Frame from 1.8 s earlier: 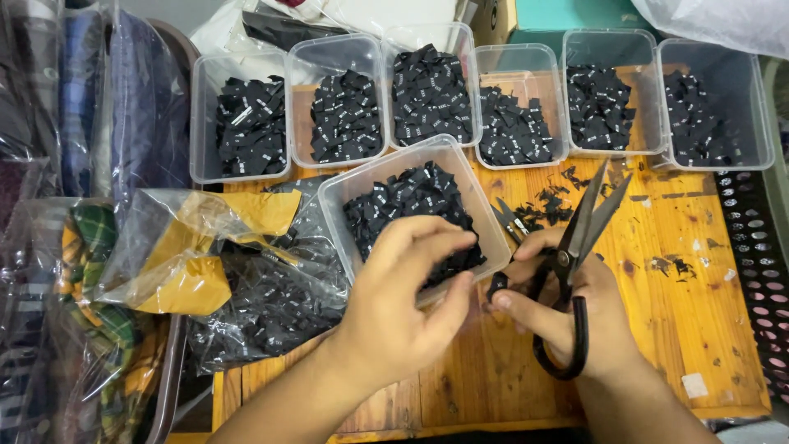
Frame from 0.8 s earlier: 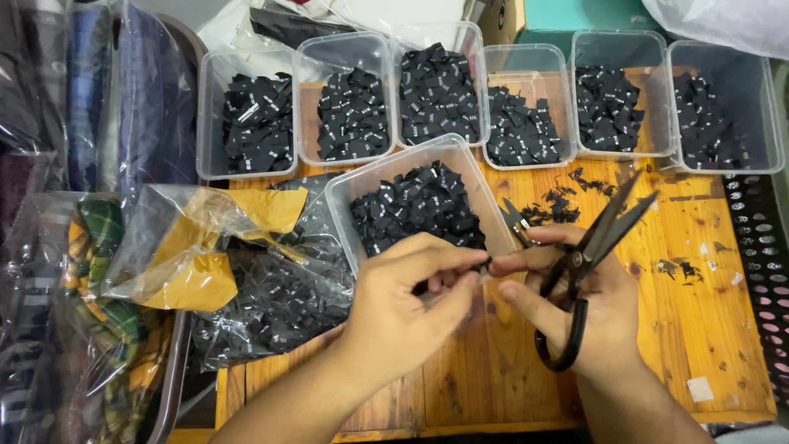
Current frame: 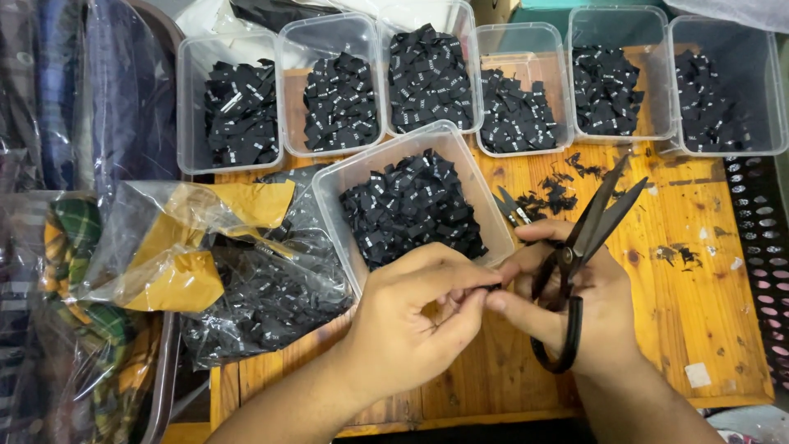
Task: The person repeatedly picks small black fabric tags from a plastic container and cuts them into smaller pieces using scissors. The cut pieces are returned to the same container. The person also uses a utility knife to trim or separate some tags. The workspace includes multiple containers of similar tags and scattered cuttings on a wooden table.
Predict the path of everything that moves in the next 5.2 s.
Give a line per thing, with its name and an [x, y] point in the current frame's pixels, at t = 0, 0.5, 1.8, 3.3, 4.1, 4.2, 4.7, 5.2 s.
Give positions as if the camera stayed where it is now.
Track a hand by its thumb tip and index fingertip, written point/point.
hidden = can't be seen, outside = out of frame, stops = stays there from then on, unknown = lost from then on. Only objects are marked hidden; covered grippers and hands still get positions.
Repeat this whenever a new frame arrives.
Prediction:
large black-handled scissors: [568, 259] [561, 264] [508, 302] [508, 304] [507, 305] [507, 306] [507, 304] [519, 306]
small black fabric tag: [492, 287] [480, 285] [451, 273] [452, 271] [449, 271] [449, 271] [447, 274] [459, 275]
left hand: [482, 291]/[499, 278] [495, 288]/[499, 264] [451, 277]/[454, 270] [453, 282]/[454, 275] [452, 284]/[452, 278] [452, 284]/[452, 278] [452, 286]/[451, 283] [456, 285]/[455, 277]
right hand: [491, 297]/[519, 237] [493, 290]/[511, 243] [462, 356]/[508, 285] [462, 351]/[505, 291] [461, 349]/[509, 297] [460, 349]/[510, 297] [466, 333]/[513, 297] [479, 370]/[496, 287]

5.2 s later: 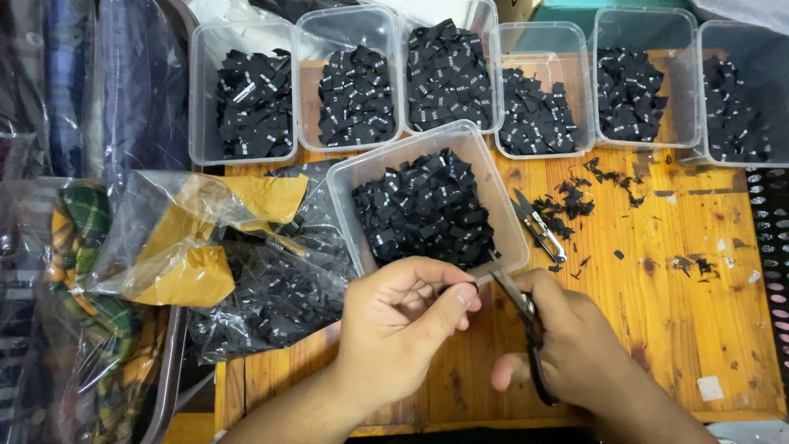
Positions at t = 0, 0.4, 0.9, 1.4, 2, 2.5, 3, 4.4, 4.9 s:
large black-handled scissors: [530, 316] [518, 313] [513, 309] [515, 302] [614, 286] [607, 276] [617, 268] [601, 261] [615, 277]
small black fabric tag: [473, 285] [466, 284] [459, 279] [466, 279] [508, 328] [503, 326] [504, 329] [515, 315] [514, 297]
left hand: [469, 296]/[468, 287] [467, 294]/[469, 283] [466, 288]/[464, 285] [466, 290]/[463, 287] [514, 336]/[512, 308] [512, 334]/[508, 301] [512, 330]/[508, 330] [506, 332]/[529, 333] [497, 342]/[533, 298]
right hand: [487, 380]/[506, 295] [470, 375]/[514, 298] [470, 361]/[510, 296] [500, 321]/[505, 290] [527, 332]/[548, 253] [527, 332]/[540, 240] [534, 316]/[550, 242] [524, 315]/[539, 253] [521, 329]/[556, 258]

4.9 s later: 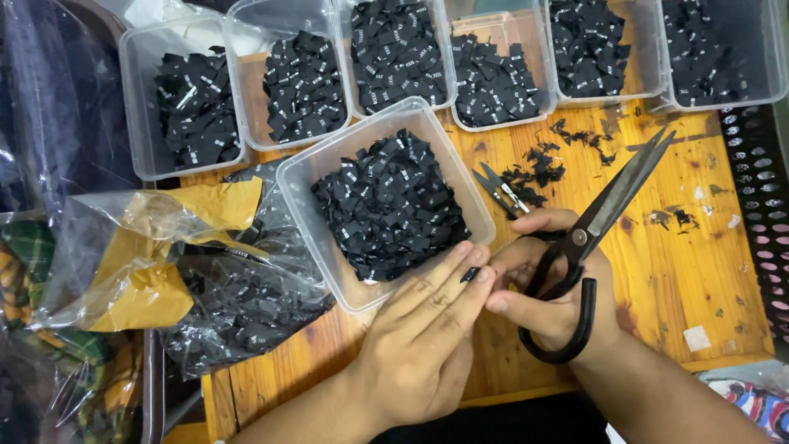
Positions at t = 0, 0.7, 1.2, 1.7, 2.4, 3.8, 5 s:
large black-handled scissors: [578, 239] [540, 280] [531, 277] [502, 293] [483, 295] [476, 294] [479, 290]
small black fabric tag: [470, 274] [463, 305] [456, 296] [396, 263] stops
left hand: [457, 322]/[488, 273] [464, 308]/[476, 293] [454, 299]/[457, 294] [394, 275]/[388, 264] [383, 277]/[368, 272] [398, 282]/[378, 276] [400, 281]/[380, 275]
right hand: [489, 304]/[518, 227] [474, 314]/[476, 238] [484, 333]/[495, 212] [470, 360]/[480, 233] [443, 368]/[470, 237] [432, 348]/[464, 239] [436, 333]/[465, 248]

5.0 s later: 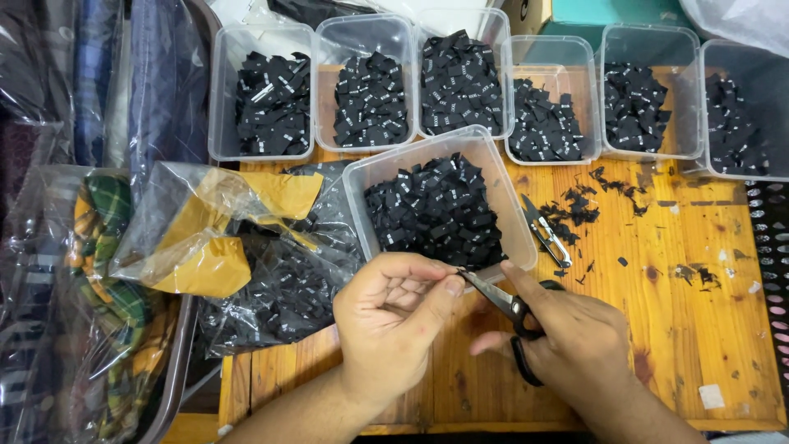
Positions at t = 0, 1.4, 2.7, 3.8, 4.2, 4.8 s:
large black-handled scissors: [517, 308] [633, 301] [690, 294] [688, 333] stops
small thread snips: [546, 233] [546, 233] [546, 233] [518, 236] [526, 237] [570, 226]
square clear container of black tags: [438, 211] [438, 211] [434, 238] [416, 255] [424, 266] [441, 274]
left hand: [456, 284]/[440, 275] [321, 216]/[326, 148] [365, 218]/[366, 167] [344, 223]/[370, 183] [348, 226]/[372, 187] [350, 208]/[362, 190]
right hand: [466, 345]/[509, 267] [618, 283]/[579, 234] [619, 304]/[669, 307] [520, 260]/[529, 250] [547, 259]/[556, 260] [576, 232]/[582, 231]

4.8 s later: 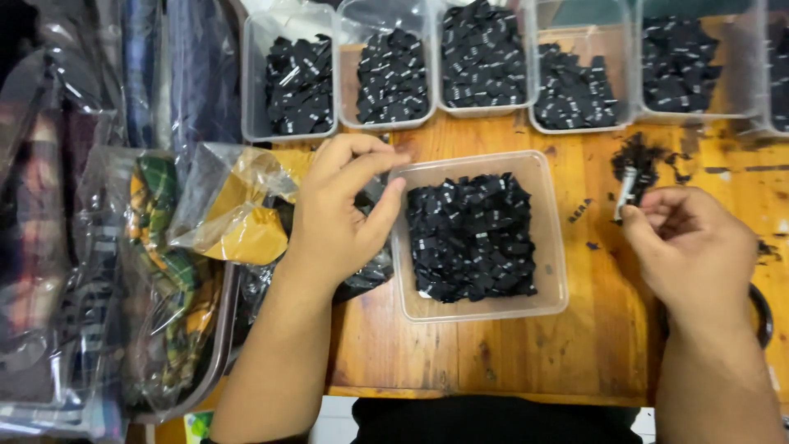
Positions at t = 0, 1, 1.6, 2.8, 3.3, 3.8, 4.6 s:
small thread snips: [631, 191] [635, 200] [633, 205] [600, 239] [690, 228] [709, 241] outside
small black fabric tag: hidden hidden hidden [499, 253] [551, 237] [569, 217] [630, 188]
left hand: [397, 176]/[409, 158] [444, 244]/[445, 260] [444, 233]/[443, 246] [491, 260]/[489, 244] [534, 247]/[531, 238] [576, 225]/[564, 218] [620, 267]/[590, 264]
right hand: [635, 203]/[643, 201] [619, 221]/[633, 221] [621, 231]/[633, 229] [513, 258]/[518, 261] [573, 242]/[567, 238] [578, 220]/[579, 211] [654, 201]/[651, 205]

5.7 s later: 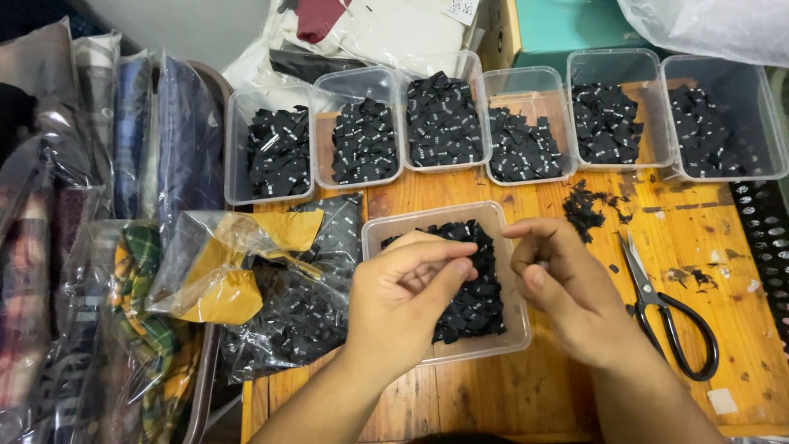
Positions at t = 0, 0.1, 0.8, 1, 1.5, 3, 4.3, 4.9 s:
small thread snips: [540, 261] [522, 264] [494, 312] [493, 312] [499, 305] [517, 263] [530, 268] [521, 289]
small black fabric tag: [475, 255] [449, 255] [443, 292] [444, 295] [450, 292] hidden hidden hidden
small black fabric tag: hidden hidden hidden hidden hidden hidden [437, 286] [451, 264]
left hand: [468, 266]/[474, 251] [444, 267]/[451, 247] [430, 295]/[440, 287] [434, 298]/[443, 290] [442, 298]/[443, 285] [379, 290]/[388, 301] [443, 288]/[450, 285] [446, 279]/[446, 267]
right hand: [528, 273]/[505, 236] [518, 281]/[494, 257] [477, 327]/[475, 297] [475, 328]/[475, 295] [479, 316]/[478, 289] [500, 262]/[492, 238] [507, 262]/[497, 241] [472, 303]/[473, 266]

